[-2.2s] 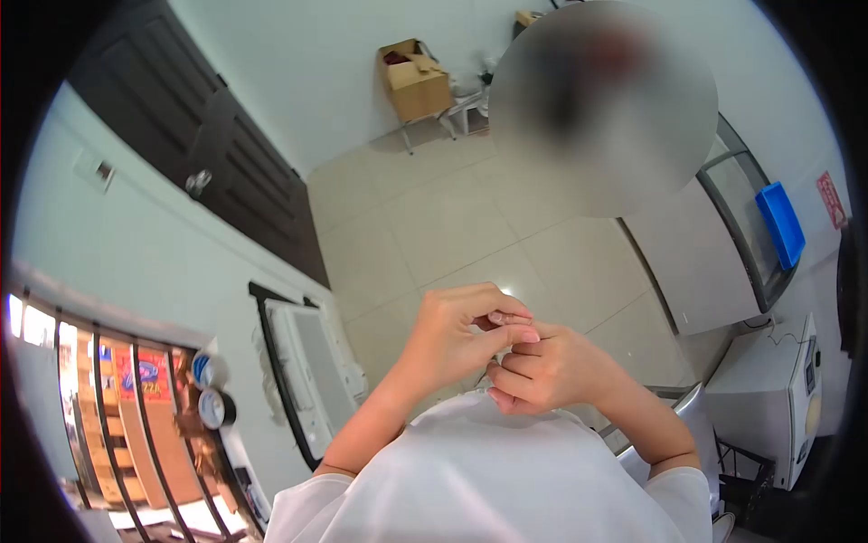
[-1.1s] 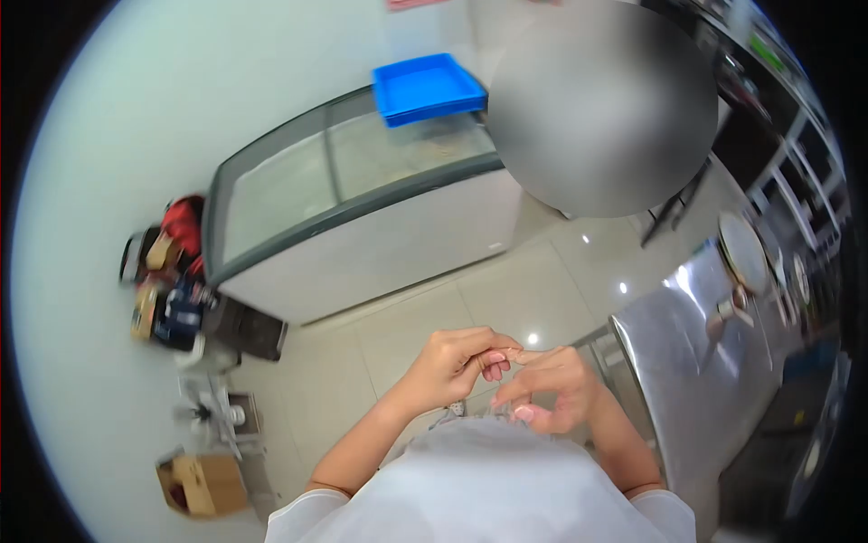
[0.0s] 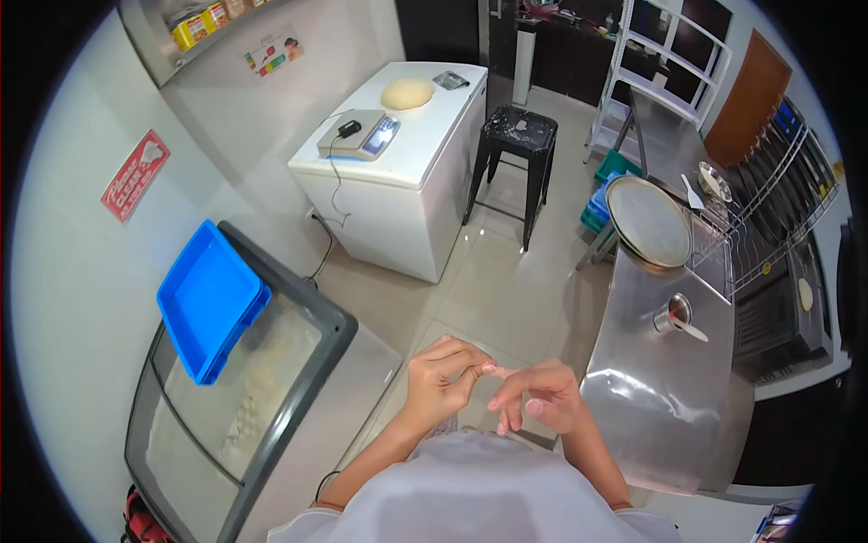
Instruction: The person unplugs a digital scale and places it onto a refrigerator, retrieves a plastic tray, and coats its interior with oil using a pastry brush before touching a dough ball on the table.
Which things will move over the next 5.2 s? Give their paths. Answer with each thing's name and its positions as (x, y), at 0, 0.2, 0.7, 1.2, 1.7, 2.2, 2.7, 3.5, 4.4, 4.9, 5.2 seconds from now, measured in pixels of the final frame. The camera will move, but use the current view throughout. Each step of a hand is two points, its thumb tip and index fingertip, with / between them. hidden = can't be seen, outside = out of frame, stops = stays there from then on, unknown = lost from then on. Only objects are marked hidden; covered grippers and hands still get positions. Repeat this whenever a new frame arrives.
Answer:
black power adapter with cord: (349, 129) (349, 129) (349, 129) (349, 129) (349, 129) (349, 129) (349, 129) (347, 128) (278, 190) (306, 202) (316, 203)
left hand: (486, 364)/(488, 362) (466, 271)/(464, 270) (461, 159)/(464, 158) (473, 95)/(474, 95) (426, 104)/(421, 107) unknown
right hand: (519, 407)/(497, 407) (472, 297)/(455, 297) (465, 148)/(452, 148) (488, 74)/(478, 82) (453, 74)/(449, 79) (435, 74)/(432, 79) (424, 71)/(422, 75) (347, 128)/(345, 125) (270, 184)/(278, 190) (301, 200)/(312, 200) (312, 201)/(323, 201)

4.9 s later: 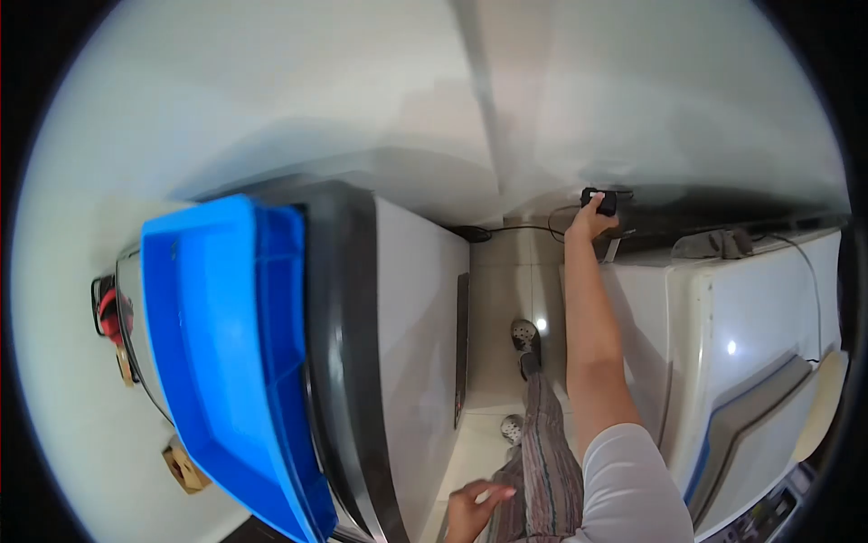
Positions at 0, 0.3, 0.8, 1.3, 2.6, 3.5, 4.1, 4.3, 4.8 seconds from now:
black power adapter with cord: (599, 202) (608, 208) (578, 218) (562, 238) (607, 210) (610, 204) stops
left hand: (508, 490)/(506, 489) (552, 441)/(551, 443) (539, 437)/(538, 438) (523, 445)/(522, 445) unknown
right hand: (599, 193)/(612, 212) (608, 202)/(619, 221) (579, 218)/(587, 222) (560, 238)/(567, 249) (611, 212)/(611, 223) (596, 207)/(574, 217) outside outside outside

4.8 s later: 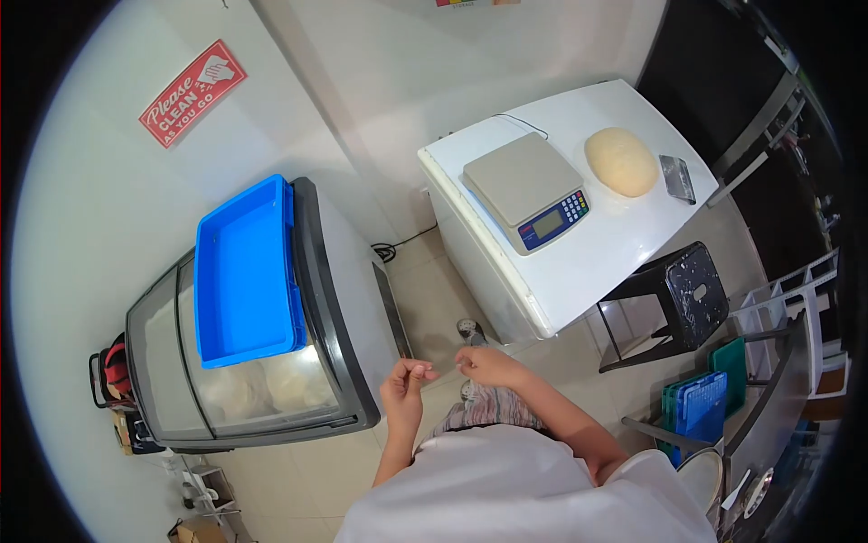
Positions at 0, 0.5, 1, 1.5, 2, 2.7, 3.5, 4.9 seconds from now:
black power adapter with cord: (443, 186) (443, 186) (443, 186) (443, 186) (443, 186) (446, 191) (446, 191) (397, 212)
left hand: (423, 366)/(426, 371) (403, 374)/(407, 384) (382, 365)/(385, 375) (382, 246)/(381, 250) (396, 247)/(394, 251) (420, 266)/(418, 265) (421, 260)/(421, 261) (430, 284)/(432, 285)
right hand: (458, 368)/(460, 361) (446, 369)/(448, 361) (438, 365)/(439, 358) (402, 243)/(400, 243) (431, 198)/(436, 200) (444, 190)/(444, 201) (446, 189)/(448, 198) (398, 214)/(399, 221)

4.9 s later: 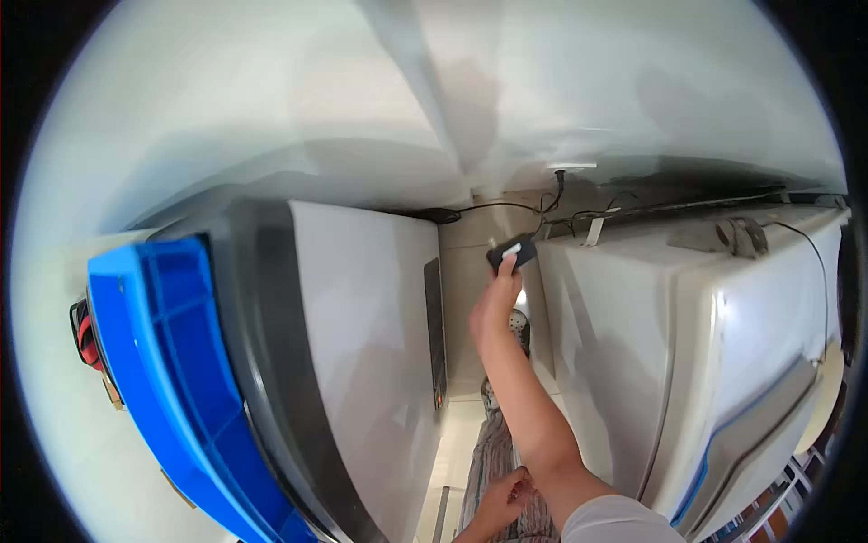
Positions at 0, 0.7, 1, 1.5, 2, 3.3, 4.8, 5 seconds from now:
left hand: (533, 487)/(534, 479) outside outside outside outside unknown

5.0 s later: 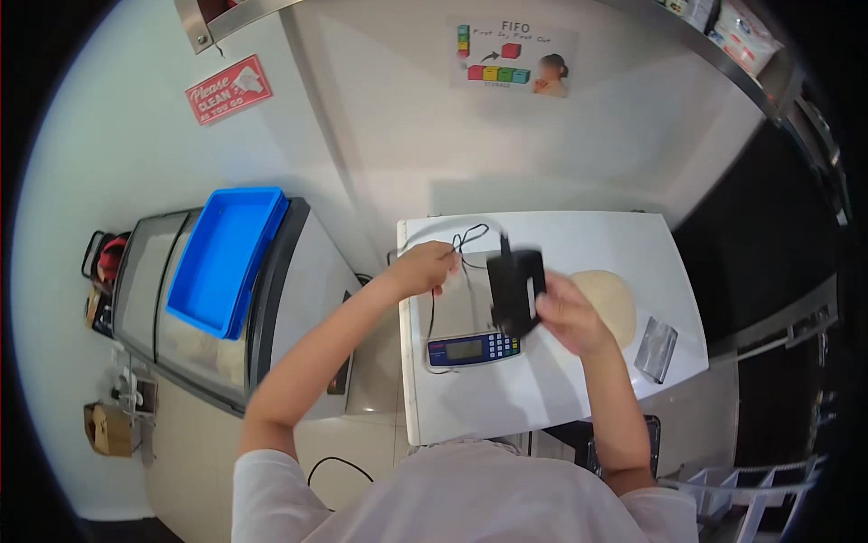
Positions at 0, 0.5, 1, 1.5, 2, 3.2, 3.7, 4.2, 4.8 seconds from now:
digital scale with blue keypad: (468, 310) (468, 310) (469, 307) (461, 311) (551, 363) outside outside outside hidden
black power adapter with cord: (517, 289) (512, 285) (507, 285) (500, 293) (606, 370) outside outside outside hidden
left hand: (447, 265)/(453, 267) (457, 291)/(458, 285) (434, 286)/(418, 266) (433, 293)/(419, 286) (539, 342)/(516, 300) outside outside outside unknown
right hand: (537, 300)/(501, 265) (513, 285)/(517, 280) (509, 279)/(525, 280) (501, 286)/(513, 298) (614, 371)/(603, 368) outside unknown

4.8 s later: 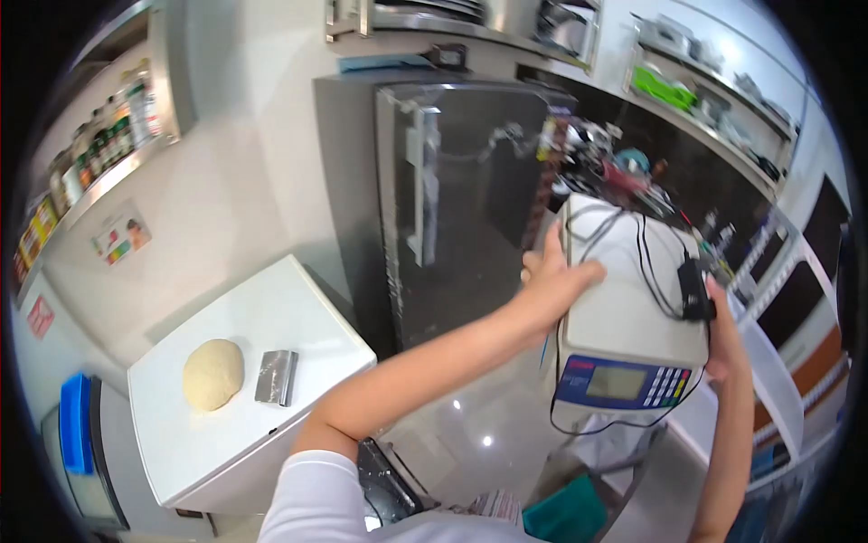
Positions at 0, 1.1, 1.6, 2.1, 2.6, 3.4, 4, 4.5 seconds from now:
digital scale with blue keypad: (631, 305) (459, 70) (449, 74) (598, 110) hidden hidden hidden hidden
black power adapter with cord: (696, 289) (480, 42) (542, 67) (612, 109) hidden hidden hidden hidden
green plastic tray: (567, 513) (567, 513) (567, 513) (567, 513) (567, 513) (567, 513) (597, 506) (572, 473)
left hand: (601, 273)/(563, 228) (425, 45)/(419, 54) (434, 37)/(408, 39) (625, 213)/(615, 199) (660, 371)/(655, 366) (607, 433)/(607, 434) (596, 478)/(596, 482) (588, 521)/(590, 526)
right hand: (717, 281)/(682, 288) (481, 33)/(479, 58) (483, 35)/(491, 47) (654, 219)/(652, 203) (711, 383)/(724, 379) (579, 463)/(571, 472) (587, 481)/(581, 477) (559, 445)/(557, 442)

